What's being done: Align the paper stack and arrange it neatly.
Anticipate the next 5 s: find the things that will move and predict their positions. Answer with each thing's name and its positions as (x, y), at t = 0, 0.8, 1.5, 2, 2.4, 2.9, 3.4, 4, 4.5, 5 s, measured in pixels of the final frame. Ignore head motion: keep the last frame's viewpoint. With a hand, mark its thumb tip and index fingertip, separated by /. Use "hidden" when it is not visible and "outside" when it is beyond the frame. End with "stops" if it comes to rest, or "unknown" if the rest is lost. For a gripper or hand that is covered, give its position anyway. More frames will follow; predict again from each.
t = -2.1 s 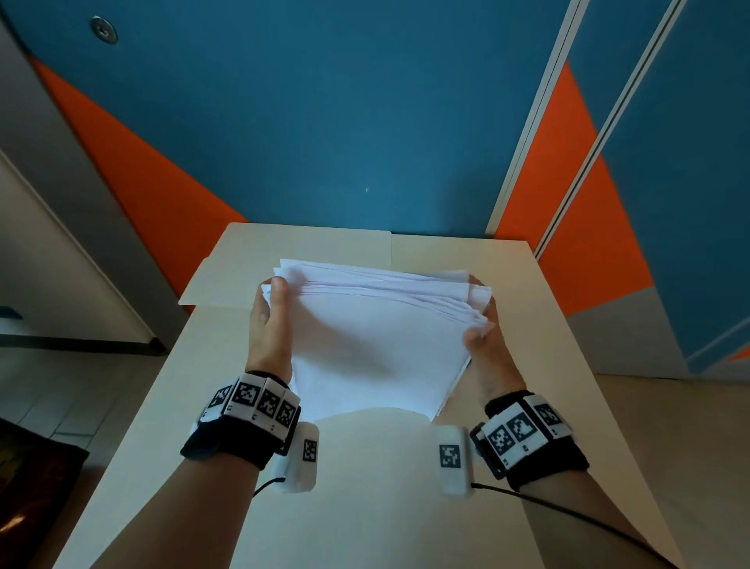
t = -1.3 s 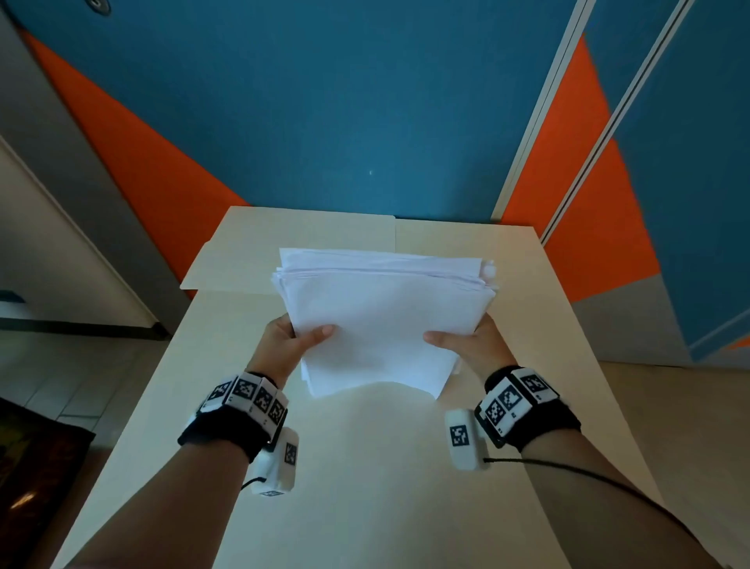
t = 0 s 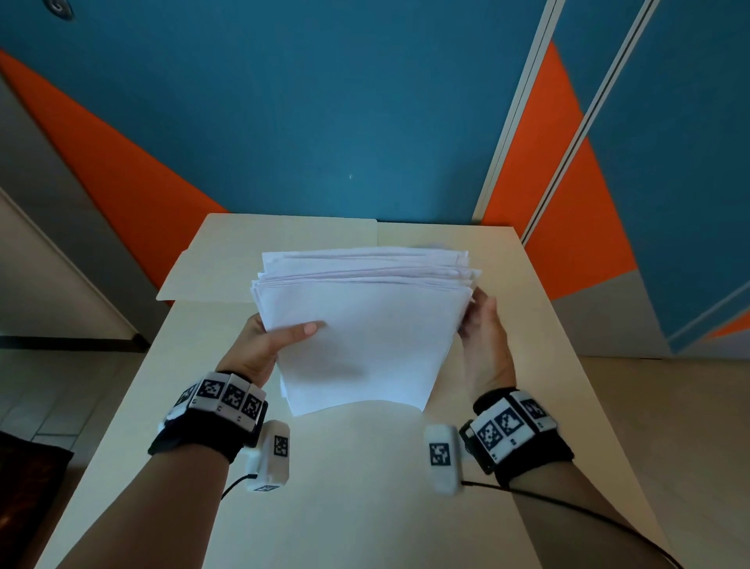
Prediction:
stack of white paper: (364, 328) (368, 340) (363, 338) (361, 324) (360, 317) (357, 324) (364, 328) (345, 298) (350, 345) (360, 350)
left hand: (319, 337)/(321, 310) (279, 262)/(282, 287) (247, 272)/(282, 276) (322, 316)/(315, 301) (325, 320)/(307, 287) (297, 291)/(288, 274) (267, 241)/(280, 291) (211, 227)/(226, 246) (279, 313)/(280, 296) (302, 334)/(298, 317)
right hand: (481, 291)/(450, 279) (443, 267)/(449, 261) (417, 324)/(449, 260) (405, 317)/(414, 295) (416, 316)/(423, 281) (453, 267)/(445, 266) (451, 254)/(442, 271) (412, 302)/(407, 289) (451, 316)/(452, 305) (432, 340)/(437, 312)

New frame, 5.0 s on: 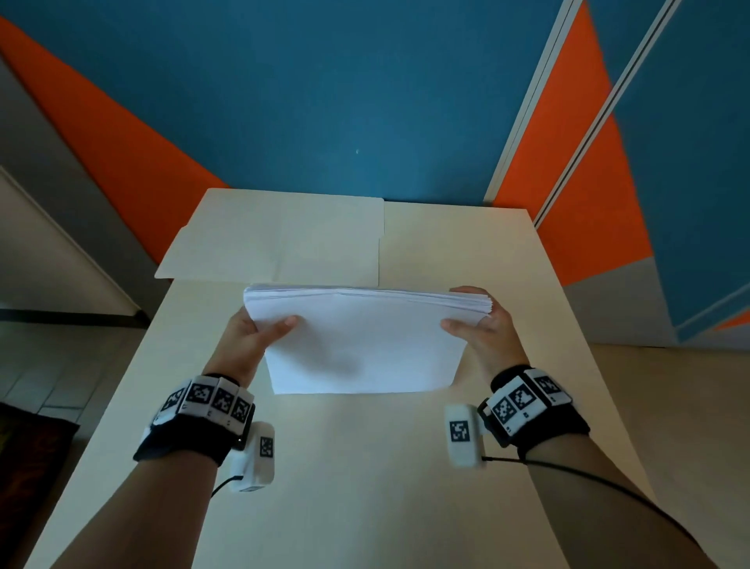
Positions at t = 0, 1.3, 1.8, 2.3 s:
stack of white paper: (366, 337) (388, 336) (365, 303) (369, 328)
left hand: (305, 319)/(300, 300) (305, 255)/(278, 242) (305, 270)/(311, 262) (319, 321)/(305, 291)
right hand: (442, 328)/(449, 299) (441, 275)/(460, 279) (463, 278)/(471, 247) (420, 325)/(425, 294)

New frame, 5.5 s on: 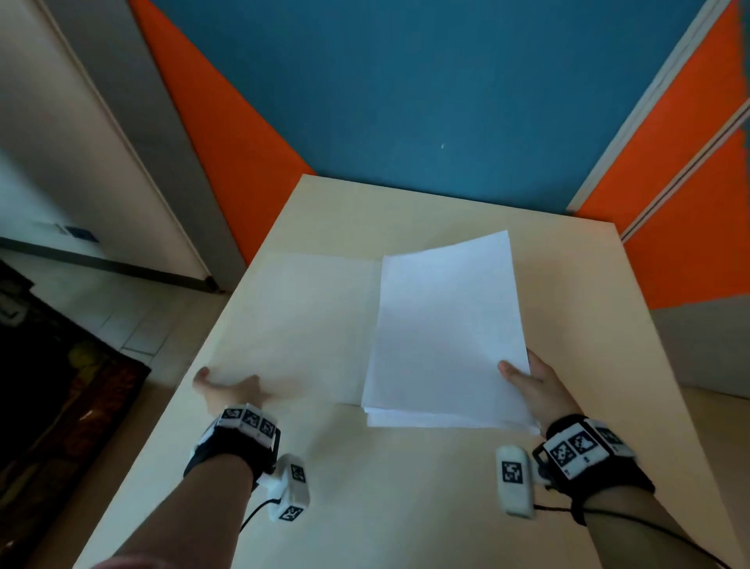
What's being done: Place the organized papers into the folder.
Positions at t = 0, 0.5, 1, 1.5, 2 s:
stack of white paper: (448, 334) (457, 394) (435, 374) (436, 371) (447, 458)
beige folder: (352, 331) (358, 380) (343, 371) (334, 355) (433, 364)
left hand: (251, 373)/(214, 367) (244, 444)/(195, 444) (237, 439)/(188, 433) (202, 345)/(244, 334) (388, 379)/(386, 354)
right hand: (501, 361)/(495, 343) (513, 420)/(507, 399) (487, 396)/(483, 381) (480, 400)/(484, 374) (479, 389)/(486, 370)

